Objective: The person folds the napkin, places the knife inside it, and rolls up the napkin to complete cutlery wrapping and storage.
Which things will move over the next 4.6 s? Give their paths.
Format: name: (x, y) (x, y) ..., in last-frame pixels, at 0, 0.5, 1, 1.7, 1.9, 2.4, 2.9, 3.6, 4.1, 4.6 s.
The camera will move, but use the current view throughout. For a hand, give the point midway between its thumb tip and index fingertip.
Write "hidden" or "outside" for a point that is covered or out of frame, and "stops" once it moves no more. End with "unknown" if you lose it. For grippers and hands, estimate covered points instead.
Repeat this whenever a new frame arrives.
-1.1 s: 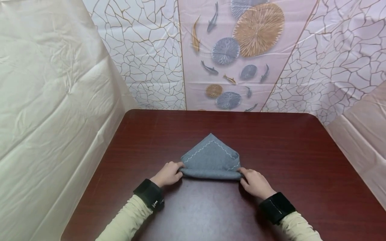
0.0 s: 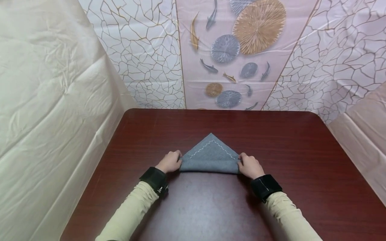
gray cloth napkin: (210, 159) (210, 158) (211, 159) (212, 166) (213, 167) (212, 165) (212, 163) (213, 166) (213, 173) (212, 165)
left hand: (186, 158) (187, 158) (190, 165) (189, 169) (188, 166) (188, 160) (188, 157) (191, 167) (191, 168) (191, 158)
right hand: (242, 160) (240, 161) (239, 163) (242, 173) (243, 171) (243, 163) (242, 159) (236, 172) (238, 170) (239, 159)

